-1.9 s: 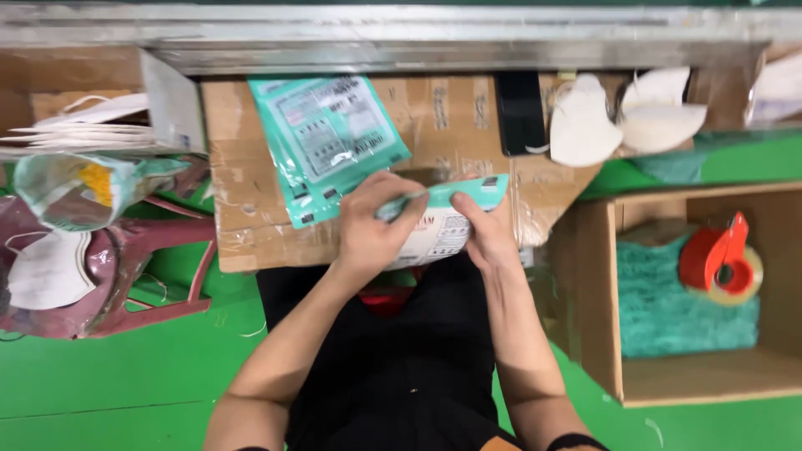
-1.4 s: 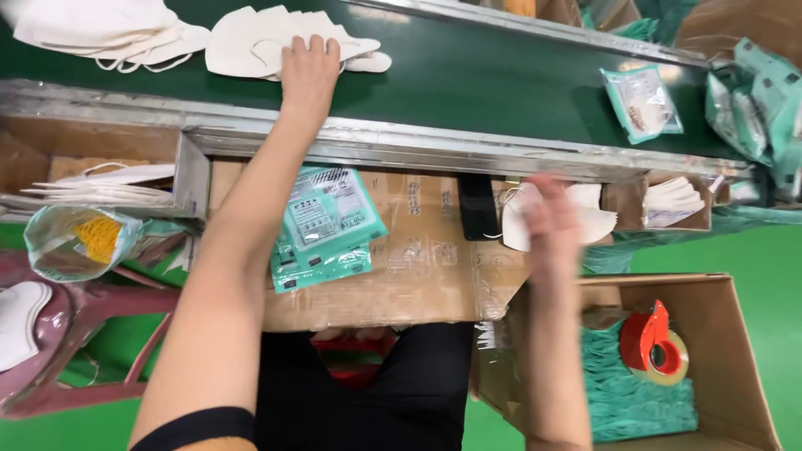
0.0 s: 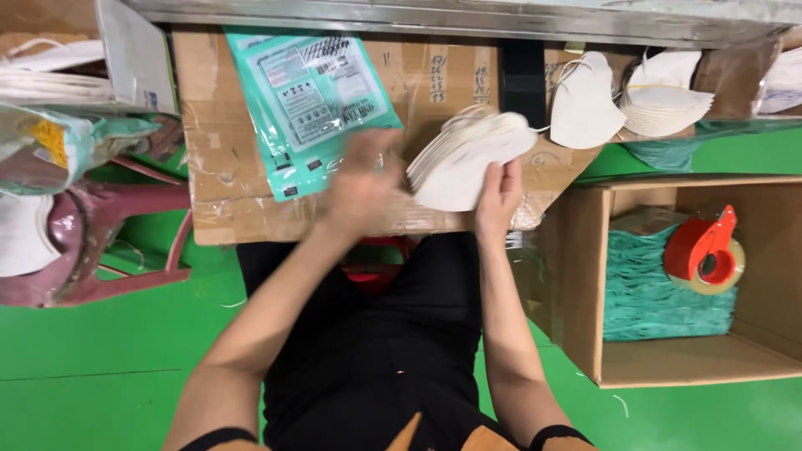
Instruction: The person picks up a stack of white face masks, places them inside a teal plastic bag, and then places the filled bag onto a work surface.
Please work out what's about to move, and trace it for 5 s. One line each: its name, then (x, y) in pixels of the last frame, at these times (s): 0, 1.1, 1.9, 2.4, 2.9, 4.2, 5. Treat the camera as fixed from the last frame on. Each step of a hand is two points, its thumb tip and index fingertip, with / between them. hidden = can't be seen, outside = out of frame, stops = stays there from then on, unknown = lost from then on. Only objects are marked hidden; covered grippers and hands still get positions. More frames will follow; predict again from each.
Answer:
teal plastic mask bag: (320, 93) (398, 70) (428, 167) (427, 203) (438, 204) hidden hidden
stack of white face masks: (466, 160) (421, 159) hidden hidden hidden hidden hidden
stack of white face masks: hidden hidden hidden hidden hidden (470, 165) (514, 156)
left hand: (396, 167)/(397, 145) (367, 142)/(322, 116) (430, 195)/(428, 141) (372, 164)/(374, 159) (421, 181)/(419, 171) (457, 203)/(449, 106) (389, 168)/(396, 154)
right hand: (491, 163)/(499, 138) (440, 135)/(449, 124) (442, 185)/(453, 163) (498, 164)/(499, 161) (464, 185)/(461, 172) (463, 191)/(530, 120) (537, 162)/(537, 146)

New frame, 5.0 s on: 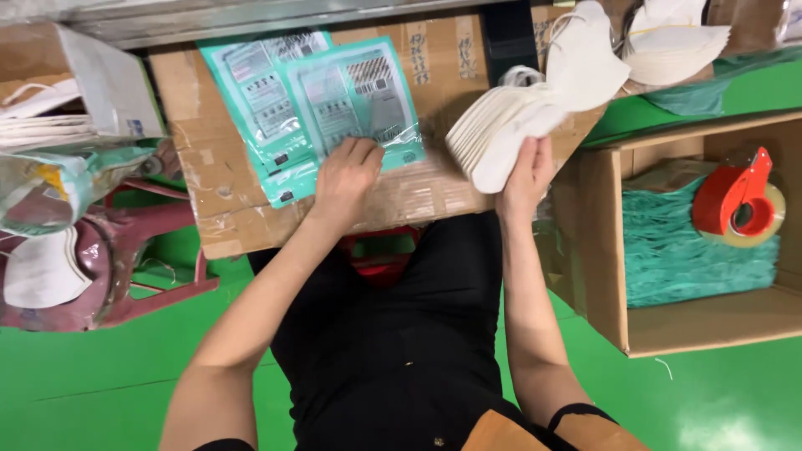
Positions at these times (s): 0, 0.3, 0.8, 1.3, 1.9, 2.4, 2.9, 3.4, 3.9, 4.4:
teal plastic mask bag: (355, 106) (350, 98) (410, 94) (322, 79) (419, 191) (438, 221) (421, 211) outside hidden hidden
stack of white face masks: (501, 135) (409, 171) (424, 167) (380, 148) hidden hidden hidden hidden hidden hidden
stack of white face masks: hidden hidden hidden hidden hidden hidden hidden outside (504, 160) (435, 160)
left hand: (375, 166)/(379, 151) (388, 159)/(391, 143) (409, 182)/(418, 160) (360, 142)/(342, 126) (416, 189)/(416, 160) (373, 174)/(367, 167) (401, 184)/(400, 176) outside (462, 155)/(481, 125) (451, 193)/(420, 108)
right hand: (525, 139)/(524, 122) (424, 157)/(428, 141) (435, 149)/(446, 140) (410, 178)/(404, 160) (432, 196)/(439, 165) (488, 148)/(484, 149) (441, 173)/(441, 171) (619, 62)/(630, 3) (470, 156)/(479, 118) (429, 191)/(478, 111)

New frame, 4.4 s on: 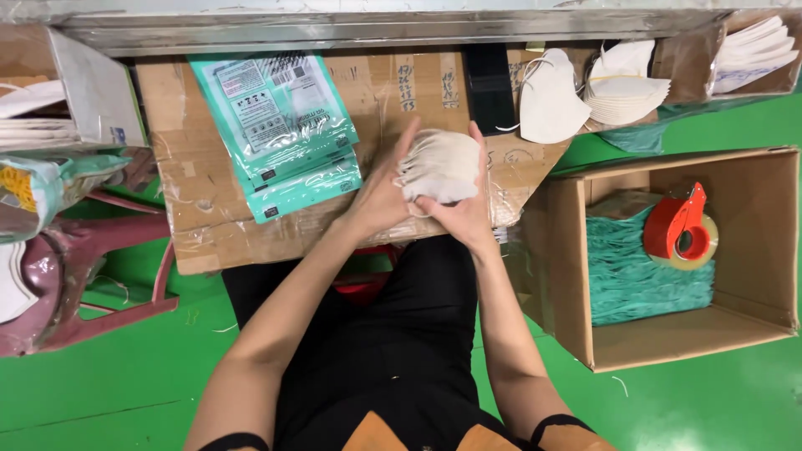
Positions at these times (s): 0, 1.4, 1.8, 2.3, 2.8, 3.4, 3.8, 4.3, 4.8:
teal plastic mask bag: (276, 110) (341, 73) (297, 103) (411, 130) (412, 190) (430, 232) (429, 232) (419, 224) hidden
stack of white face masks: (440, 168) (375, 166) (419, 140) hidden hidden hidden hidden hidden hidden
left hand: (440, 202)/(414, 116) (371, 191)/(371, 181) (347, 160)/(331, 151) (403, 219)/(407, 198) (319, 175)/(320, 163) (345, 200)/(345, 190) (375, 212)/(374, 202) (344, 177)/(349, 159) (252, 155)/(228, 132)
right hand: (419, 200)/(471, 123) (395, 153)/(403, 140) (398, 168)/(404, 148) (431, 190)/(436, 176) (456, 176)/(461, 163) (445, 190)/(445, 190) (425, 206)/(428, 204) (440, 225)/(487, 170) (390, 110)/(395, 82)

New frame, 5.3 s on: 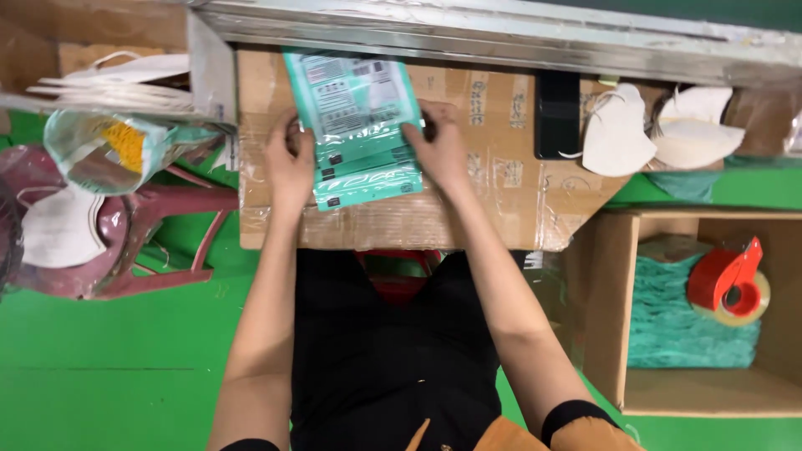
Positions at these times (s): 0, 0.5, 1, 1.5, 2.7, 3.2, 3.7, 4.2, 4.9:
teal plastic mask bag: (355, 103) (338, 103) (343, 105) (349, 117) (354, 124) (354, 124) (354, 124) (354, 124) (368, 103)
pile of empty teal bags: (357, 128) (345, 128) (350, 128) (357, 137) (371, 138) stops
stack of white face masks: hidden hidden hidden hidden outside (551, 204) (516, 202) (504, 190) (396, 186)
left hand: (307, 133)/(298, 111) (288, 118)/(279, 99) (289, 117)/(279, 98) (319, 128)/(289, 91) outside (514, 209)/(571, 181) (504, 235)/(506, 152) (490, 209)/(479, 157) (397, 178)/(401, 153)
right hand: (406, 127)/(415, 102) (393, 148)/(405, 112) (401, 147)/(409, 109) (396, 136)/(419, 99) (464, 148)/(456, 120) (527, 221)/(559, 180) (493, 223)/(564, 168) (514, 206)/(522, 184) (415, 175)/(428, 153)

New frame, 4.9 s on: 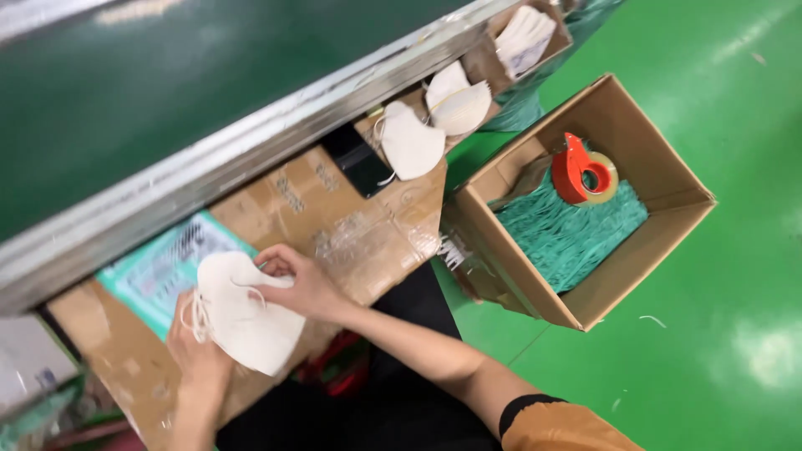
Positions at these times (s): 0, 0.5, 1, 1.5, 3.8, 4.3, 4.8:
teal plastic mask bag: (169, 269) (195, 257) (128, 269) (300, 139) (375, 301) (385, 309) (333, 320)
stack of white face masks: (248, 313) (270, 292) (242, 276) (323, 172) hidden hidden hidden
left hand: (241, 308)/(227, 288) (263, 306)/(257, 302) (226, 293)/(205, 285) (167, 318)/(137, 311) unknown
right hand: (256, 293)/(257, 265) (264, 288)/(282, 268) (283, 271)/(282, 249) (348, 184)/(333, 177) (356, 262)/(350, 259) (343, 275)/(337, 275) (342, 293)/(338, 292)

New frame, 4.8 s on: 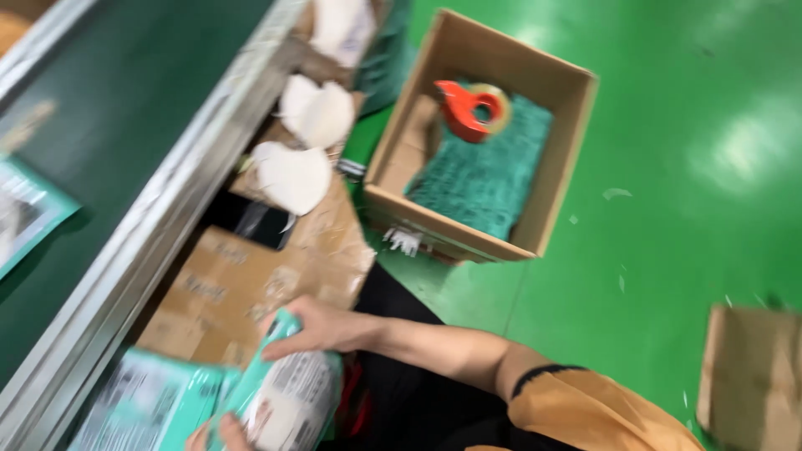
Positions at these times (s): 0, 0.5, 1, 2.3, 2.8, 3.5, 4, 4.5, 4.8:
teal plastic mask bag: (278, 391) (242, 430) outside hidden hidden hidden hidden hidden hidden
pile of empty teal bags: (157, 407) (157, 407) (157, 407) (157, 407) outside (157, 445) stops
stack of white face masks: hidden hidden hidden hidden hidden outside (168, 362) (225, 334) (193, 386)
left hand: (224, 413)/(209, 416) (218, 418)/(208, 416) (219, 433)/(204, 422) outside outside outside (259, 358)/(201, 336) (306, 324)/(236, 304) (294, 331)/(225, 324)
right hand: (267, 365)/(268, 363) (273, 391)/(255, 373) (158, 191)/(142, 183) (180, 338)/(167, 312) (212, 328)/(187, 326) (217, 326)/(194, 323) (274, 330)/(243, 311) (300, 333)/(272, 267) (299, 327)/(267, 292)

